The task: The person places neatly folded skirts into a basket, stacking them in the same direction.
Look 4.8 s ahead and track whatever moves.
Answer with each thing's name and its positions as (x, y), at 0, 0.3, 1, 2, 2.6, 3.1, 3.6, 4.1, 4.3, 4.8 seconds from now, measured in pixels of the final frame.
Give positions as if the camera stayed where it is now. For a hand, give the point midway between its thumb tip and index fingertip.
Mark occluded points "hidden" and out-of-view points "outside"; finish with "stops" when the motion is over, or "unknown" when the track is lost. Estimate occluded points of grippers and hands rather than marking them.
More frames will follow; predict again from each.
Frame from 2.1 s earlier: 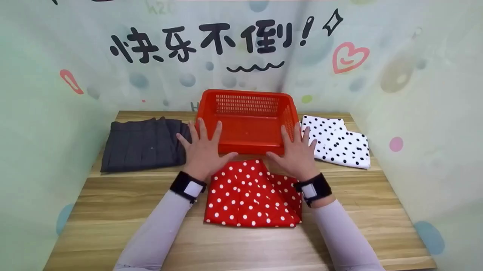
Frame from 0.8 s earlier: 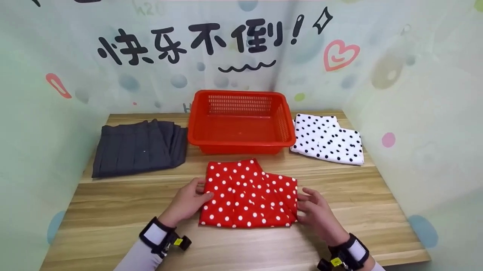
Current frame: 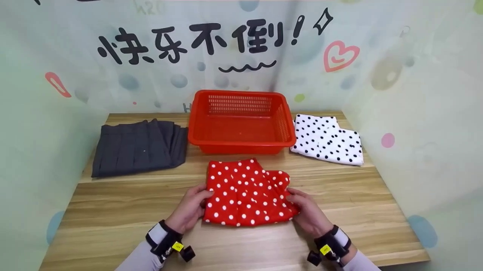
red skirt with white polka dots: (248, 195) (245, 194) (249, 194) (257, 148) (249, 119) (247, 116) (245, 117) (243, 119) (242, 127) (242, 128)
left hand: (213, 184) (220, 189) (221, 188) (223, 145) (215, 111) (215, 112) (215, 116) (212, 116) (209, 116) (208, 113)
right hand: (283, 187) (275, 188) (276, 189) (294, 134) (281, 114) (275, 115) (272, 118) (273, 118) (275, 118) (281, 115)

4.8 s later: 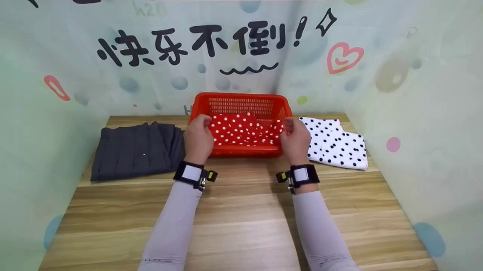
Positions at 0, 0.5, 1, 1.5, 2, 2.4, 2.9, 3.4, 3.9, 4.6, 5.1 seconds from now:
white skirt with black polka dots: (331, 144) (331, 144) (331, 144) (331, 144) (331, 143) (328, 147) (331, 171) (314, 194) (259, 194) (248, 194) (249, 193)
left hand: (208, 116) (228, 117) (299, 177) (301, 152) (302, 149) (302, 156) (302, 179) (279, 205) (224, 201) (212, 202) (208, 187)
right hand: (283, 119) (303, 118) (340, 135) (361, 150) (360, 152) (359, 156) (368, 182) (353, 206) (300, 204) (290, 197) (298, 187)

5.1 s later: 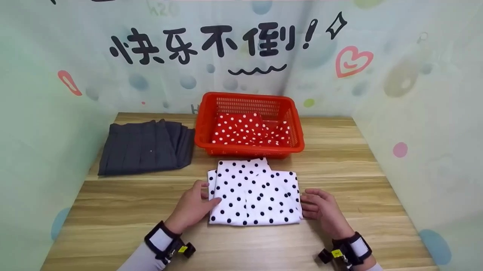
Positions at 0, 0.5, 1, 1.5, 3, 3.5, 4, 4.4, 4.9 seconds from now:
white skirt with black polka dots: (254, 193) (258, 195) (255, 194) (257, 194) (254, 122) (251, 122) (251, 122) (251, 123) (250, 129)
left hand: (214, 186) (219, 189) (226, 194) (226, 194) (221, 114) (219, 114) (219, 116) (221, 121) (221, 120)
right hand: (304, 189) (289, 192) (280, 194) (284, 193) (290, 117) (283, 116) (281, 120) stops

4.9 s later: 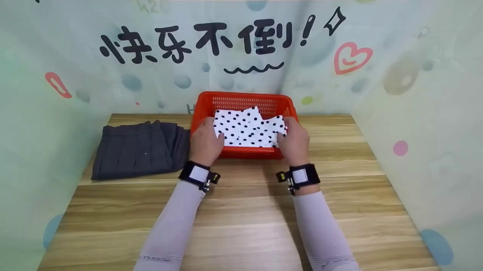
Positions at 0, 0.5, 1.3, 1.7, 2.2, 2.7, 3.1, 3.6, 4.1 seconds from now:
dark gray pleated skirt: (140, 150) (140, 150) (140, 150) (140, 150) (140, 150) (143, 149) (146, 156) (152, 179) (175, 203)
left hand: (217, 121) (222, 119) (219, 116) (204, 121) (137, 126) (105, 147) (108, 159) (110, 180) (138, 204)
right hand: (280, 121) (278, 119) (273, 117) (264, 116) (215, 150) (191, 171) (194, 171) (193, 176) (209, 200)

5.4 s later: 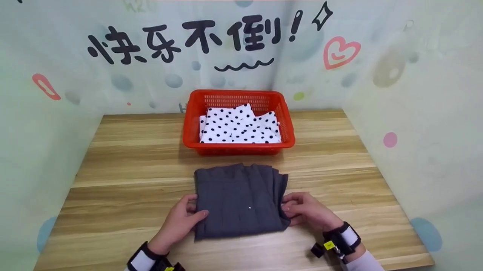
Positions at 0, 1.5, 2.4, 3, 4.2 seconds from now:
dark gray pleated skirt: (240, 201) (240, 204) (240, 195) (239, 148) (240, 113)
left hand: (202, 198) (221, 206) (212, 193) (209, 143) (212, 111)
right hand: (281, 201) (261, 200) (267, 195) (271, 144) (263, 116)

